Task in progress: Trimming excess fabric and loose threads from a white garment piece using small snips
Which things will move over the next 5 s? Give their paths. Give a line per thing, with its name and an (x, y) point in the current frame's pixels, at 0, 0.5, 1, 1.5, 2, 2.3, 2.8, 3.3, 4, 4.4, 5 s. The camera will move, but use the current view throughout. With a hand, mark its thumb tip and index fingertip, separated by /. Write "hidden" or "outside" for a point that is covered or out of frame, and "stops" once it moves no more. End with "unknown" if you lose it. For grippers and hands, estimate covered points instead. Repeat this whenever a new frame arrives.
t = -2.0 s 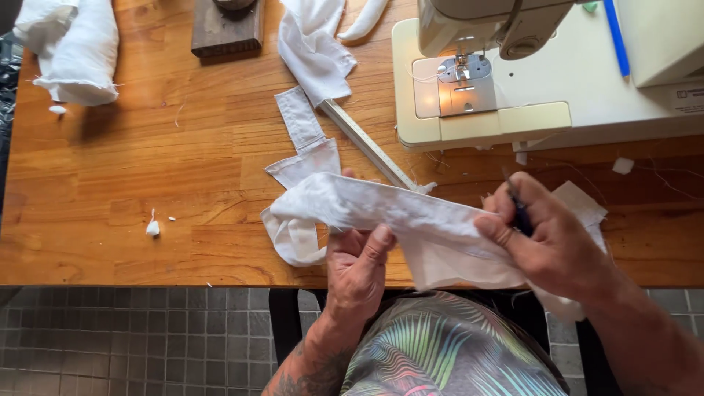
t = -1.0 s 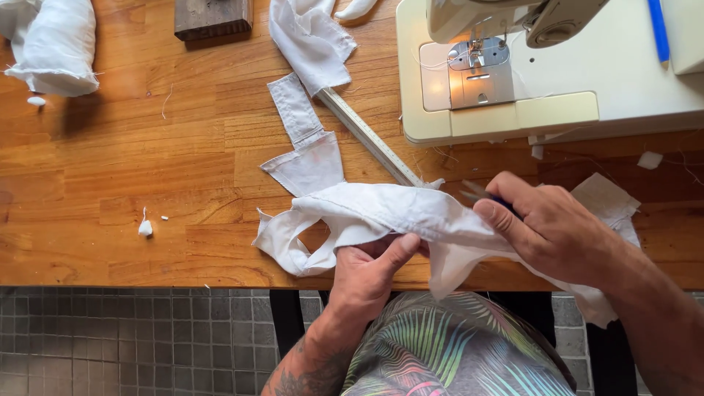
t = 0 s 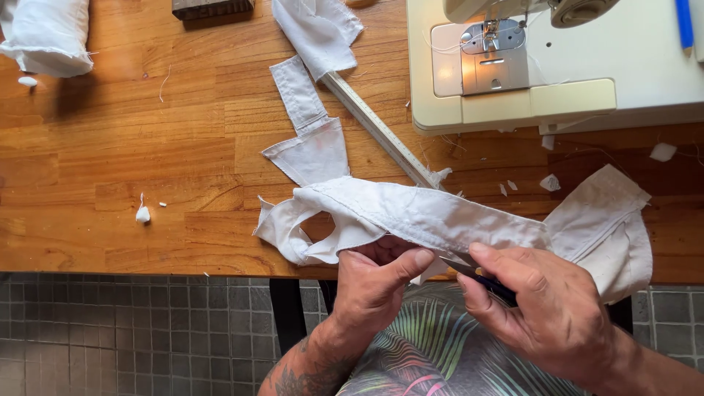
white garment piece: (424, 220) (422, 221) (421, 221) (413, 220) (415, 219) (414, 219) (409, 215) (402, 212) stops
blue-handled thread snips: (484, 277) (475, 281) (468, 271) (463, 270) (468, 270) (468, 267) (475, 262) (483, 260) (460, 259) (463, 258) (495, 253)
left hand: (429, 255)/(425, 231) (436, 264)/(430, 243) (443, 265)/(437, 256) (444, 265)/(441, 239) (446, 263)/(443, 239) (448, 262)/(446, 237) (449, 256)/(450, 239) (443, 253)/(450, 231) (442, 252)/(451, 234) (443, 252)/(453, 230) (445, 251)/(456, 238)
right hand: (463, 283)/(483, 249) (466, 285)/(479, 261) (473, 284)/(479, 265) (469, 279)/(472, 260) (474, 278)/(478, 268) (474, 280)/(478, 259) (476, 272)/(483, 252) (471, 263)/(481, 243) (461, 263)/(463, 252) (465, 261)/(467, 249) (483, 261)/(479, 242)

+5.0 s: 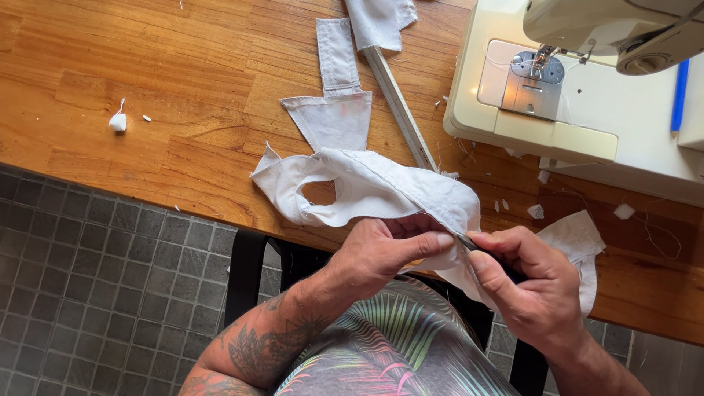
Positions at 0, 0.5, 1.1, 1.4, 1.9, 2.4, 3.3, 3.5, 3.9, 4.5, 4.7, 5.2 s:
right hand: (475, 260)/(475, 242) (472, 263)/(488, 239) (470, 262)/(487, 240) (468, 262)/(486, 248) (472, 264)/(489, 248) (468, 261)/(484, 245) (470, 262)/(485, 244) (469, 261)/(483, 242) stops

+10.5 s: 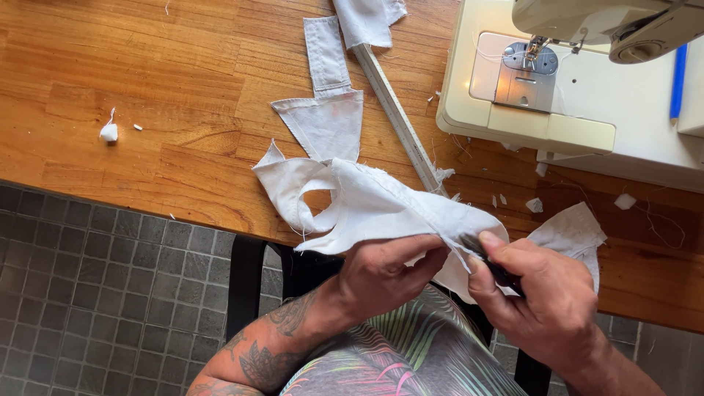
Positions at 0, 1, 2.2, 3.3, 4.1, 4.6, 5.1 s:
white garment piece: (412, 211) (417, 204) (414, 207) (412, 206) (413, 208) (412, 192) (407, 208)
blue-handled thread snips: (487, 260) (473, 252) (474, 257) (476, 257) (486, 258) (531, 236) (513, 230)
left hand: (440, 255)/(446, 242) (445, 248)/(446, 239) (440, 253)/(445, 240) (438, 246)/(443, 238) (434, 249)/(445, 236) (428, 236)/(411, 213) (357, 175)/(352, 149)
right hand: (474, 261)/(493, 244) (464, 258)/(481, 235) (466, 261)/(476, 240) (464, 258)/(476, 239) (473, 259)/(484, 236) (508, 224)/(502, 241) (478, 266)/(516, 248)

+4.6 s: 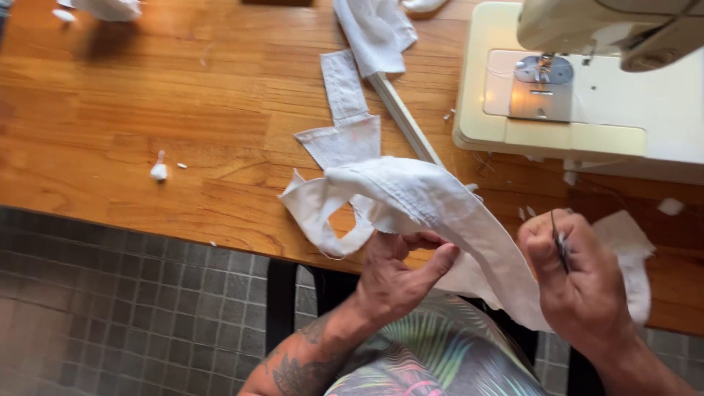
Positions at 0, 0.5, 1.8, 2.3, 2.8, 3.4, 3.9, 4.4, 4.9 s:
white garment piece: (435, 209) (431, 224) hidden (398, 183) (370, 143) (386, 155) (410, 162) (406, 167) (424, 182)
blue-handled thread snips: (561, 247) (545, 241) hidden hidden (441, 213) (516, 223) (529, 184) (520, 173) (505, 151)
left hand: (454, 251)/(435, 229) (379, 195)/(373, 170) (389, 185)/(400, 155) (379, 313)/(393, 291) (381, 254)/(362, 217) (438, 251)/(409, 261) (399, 307)/(391, 317) (448, 285)/(438, 269) (442, 323)/(427, 295)
right hand: (534, 237)/(531, 254) (509, 280)/(549, 260) unknown

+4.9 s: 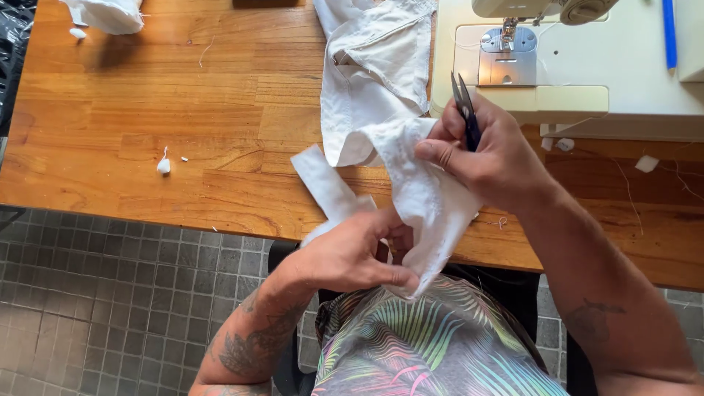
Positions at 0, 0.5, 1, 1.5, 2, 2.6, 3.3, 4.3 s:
white garment piece: (396, 148) (377, 127) (372, 126) (376, 127) (377, 139) (375, 138) (361, 147) (360, 147)
blue-handled thread snips: (466, 113) (508, 169) (458, 201) (482, 207) (513, 199) (497, 226) (489, 195) (453, 260)
left hand: (420, 279)/(407, 255) (415, 207)/(397, 225) (403, 168)/(391, 191) (384, 158)/(391, 159) (408, 182)/(395, 185) (412, 211)/(410, 193) (415, 220)/(424, 208) (425, 252)/(427, 246)
right hand: (416, 140)/(452, 131) (449, 168)/(489, 187) (416, 219)/(451, 213) (445, 243)/(475, 223) (468, 214)/(503, 208) (451, 232)/(482, 239) (479, 204)/(475, 227) (446, 270)/(457, 267)

